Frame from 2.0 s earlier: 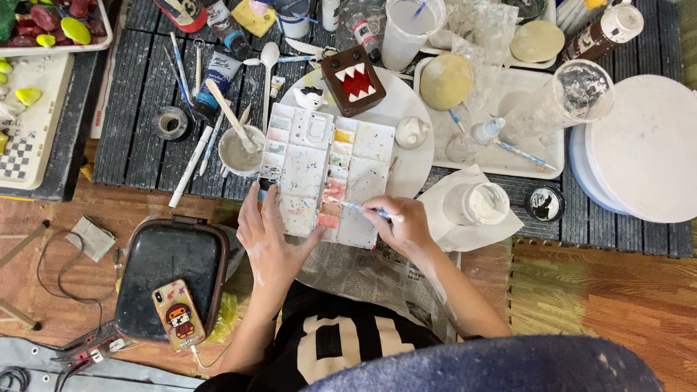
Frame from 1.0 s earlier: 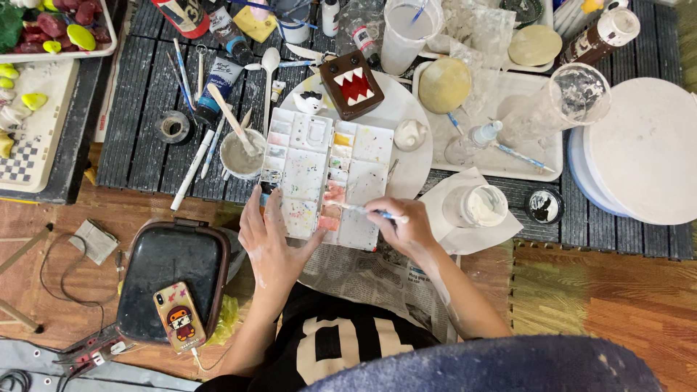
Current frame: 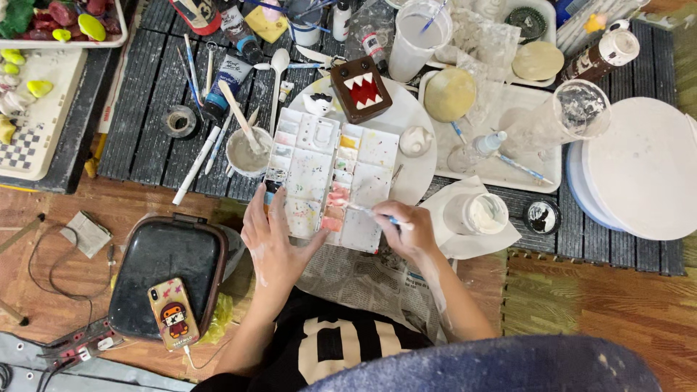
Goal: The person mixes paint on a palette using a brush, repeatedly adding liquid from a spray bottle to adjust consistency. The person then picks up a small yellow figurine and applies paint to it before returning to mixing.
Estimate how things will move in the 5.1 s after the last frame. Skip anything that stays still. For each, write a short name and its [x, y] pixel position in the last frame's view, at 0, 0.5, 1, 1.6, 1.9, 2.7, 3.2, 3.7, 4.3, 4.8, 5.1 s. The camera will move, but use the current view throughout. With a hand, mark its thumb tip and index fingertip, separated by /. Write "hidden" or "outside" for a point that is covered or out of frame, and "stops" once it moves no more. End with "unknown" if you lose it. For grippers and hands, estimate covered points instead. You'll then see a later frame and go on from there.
blue and white paintbrush: [376, 215] [380, 213] [372, 207] [379, 204] [377, 204] [379, 208] [377, 209] [385, 210] stops
left hand: [324, 231]/[280, 189] [324, 231]/[280, 191] [324, 229]/[281, 188] [324, 231]/[281, 188] [325, 230]/[283, 188] [326, 230]/[283, 189] [327, 231]/[285, 190] [329, 230]/[288, 190] [335, 226]/[306, 189] [336, 223]/[313, 191] [338, 219]/[326, 193]
right hand: [373, 215]/[379, 211] [372, 214]/[376, 211] [373, 208]/[375, 202] [385, 205]/[383, 199] [379, 204]/[378, 200] [382, 208]/[384, 202] [379, 209]/[381, 203] [384, 210]/[386, 206] [383, 211]/[385, 208] [390, 211]/[392, 206] [392, 209]/[395, 204]

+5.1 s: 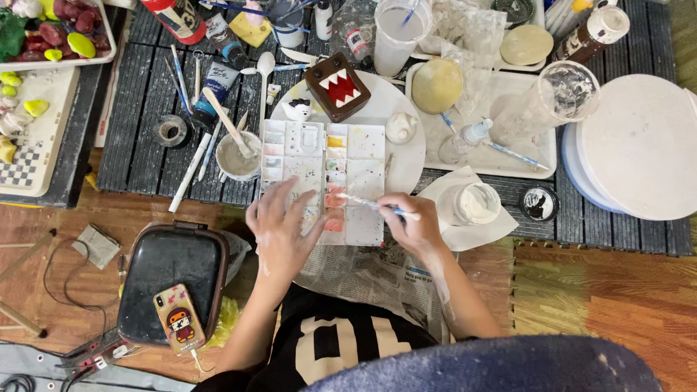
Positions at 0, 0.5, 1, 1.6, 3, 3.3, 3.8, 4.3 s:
blue and white paintbrush: [378, 206] [312, 205] [301, 201] [288, 204] [282, 210] [283, 212] [289, 211] [347, 205]
small clear spray bottle with light blue top: [467, 137] [467, 137] [481, 131] [350, 199] [347, 199] [370, 174] [460, 123] [466, 134]
left hand: [325, 218]/[312, 194] [333, 205]/[329, 198] [310, 206]/[303, 202] [299, 209]/[291, 217] [297, 208]/[292, 204] [299, 211]/[294, 206] [304, 209]/[300, 203] [344, 206]/[340, 194]
right hand: [379, 205]/[382, 200] [454, 159]/[487, 130] [468, 146]/[485, 119] [371, 206]/[327, 187] [359, 220]/[316, 199] [376, 196]/[355, 151] [443, 138]/[458, 104] [360, 219]/[368, 181]

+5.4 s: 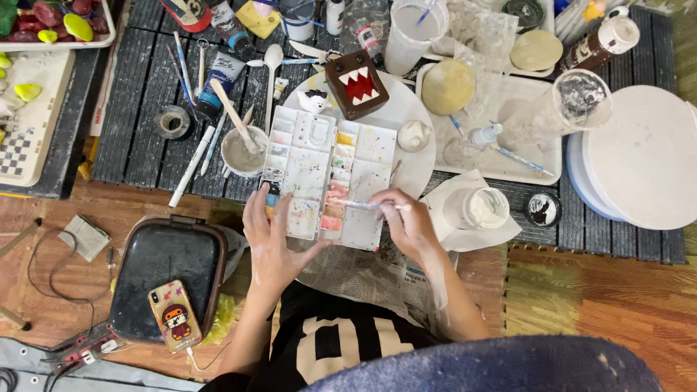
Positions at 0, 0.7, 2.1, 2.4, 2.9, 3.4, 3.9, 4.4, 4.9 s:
blue and white paintbrush: [372, 205] [378, 196] [384, 195] [374, 202] [390, 199] [386, 203] [381, 212] [378, 211] [380, 205]
right hand: [390, 201]/[377, 200] [392, 199]/[381, 197] [396, 194]/[384, 195] [386, 200]/[376, 200] [407, 201]/[399, 199] [395, 212]/[389, 206] [394, 218]/[388, 213] [387, 217]/[382, 211] [391, 208]/[384, 203]

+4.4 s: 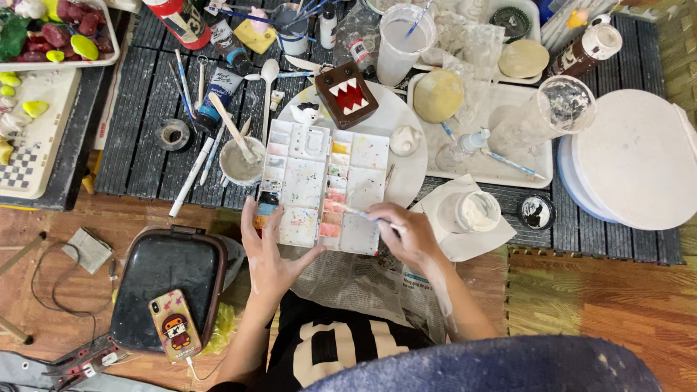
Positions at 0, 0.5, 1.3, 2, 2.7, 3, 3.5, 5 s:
right hand: [381, 224]/[375, 218] [385, 215]/[378, 211] [396, 204]/[385, 208] [376, 222]/[380, 218] [381, 232]/[382, 228] [376, 231]/[376, 226] [382, 228]/[382, 226] [383, 213]/[384, 208]

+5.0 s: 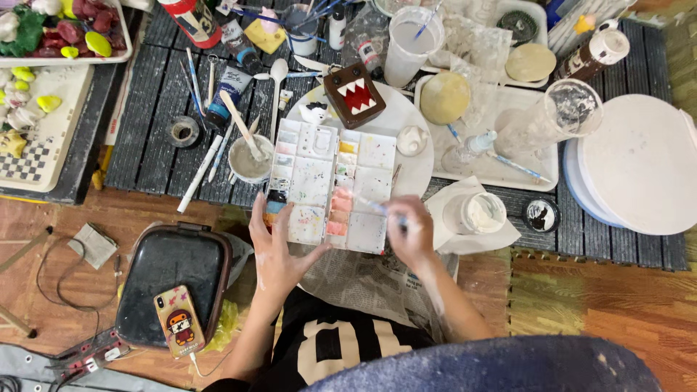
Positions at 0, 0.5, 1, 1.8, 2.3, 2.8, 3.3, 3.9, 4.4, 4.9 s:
blue and white paintbrush: [381, 209] [375, 218] [390, 214] [405, 186] [437, 171] [426, 179] [419, 176] [398, 137] [381, 162] [376, 163]
small yellow paint tube: [285, 99] [285, 99] [285, 99] [285, 99] [285, 99] [285, 99] [285, 80] [324, 75] [357, 175] [352, 177]
white folding paint palette: [330, 186] [326, 190] [338, 190] [339, 166] stops
left hand: [327, 243]/[289, 204] [325, 241]/[280, 203] [320, 236]/[286, 201] [257, 207]/[254, 203] [236, 81]/[235, 76] [277, 62]/[265, 43] [291, 117]/[291, 100] [322, 138]/[320, 128] [356, 189]/[355, 178] [352, 183]/[355, 181]
right hand: [389, 211]/[390, 205] [380, 223]/[382, 223] [401, 214]/[402, 213] [413, 186]/[412, 183] [448, 166]/[445, 167] [438, 173]/[435, 173] [432, 170]/[428, 170] [390, 158]/[401, 150] [370, 184]/[384, 174] [364, 191]/[383, 186]

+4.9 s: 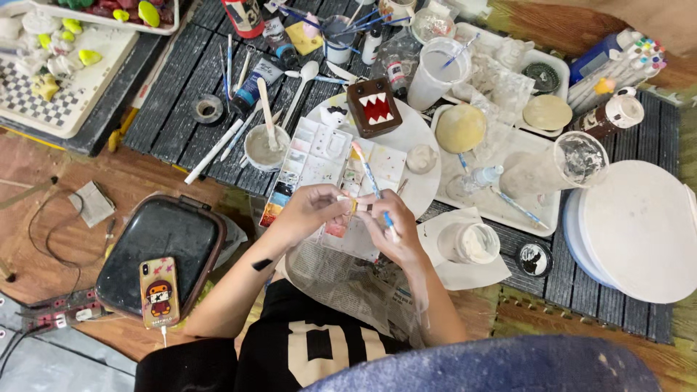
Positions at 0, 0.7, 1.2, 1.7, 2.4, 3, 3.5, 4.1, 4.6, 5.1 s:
blue and white paintbrush: [376, 191] [366, 212] [377, 212] [398, 203] [389, 201] [393, 225] [391, 226] [393, 228] [393, 227] [402, 224]
small yellow paint tube: [348, 204] [337, 210] [332, 205] [321, 198] [323, 200] [325, 200] [331, 199] [337, 201] [339, 201] [329, 200]
left hand: [349, 206]/[353, 204] [338, 208]/[342, 212] [329, 209]/[334, 208] [319, 201]/[323, 198] [322, 207]/[325, 203] [324, 208]/[325, 203] [328, 206]/[326, 201] [330, 210]/[329, 204] [332, 211]/[332, 205] [325, 211]/[322, 206]
right hand: [360, 216]/[379, 214] [351, 224]/[365, 230] [350, 242]/[368, 224] [365, 216]/[387, 217] [367, 218]/[383, 218] [414, 233]/[397, 228] [406, 230]/[392, 228] [406, 228]/[392, 227] [408, 228]/[394, 227] [422, 227]/[406, 227]

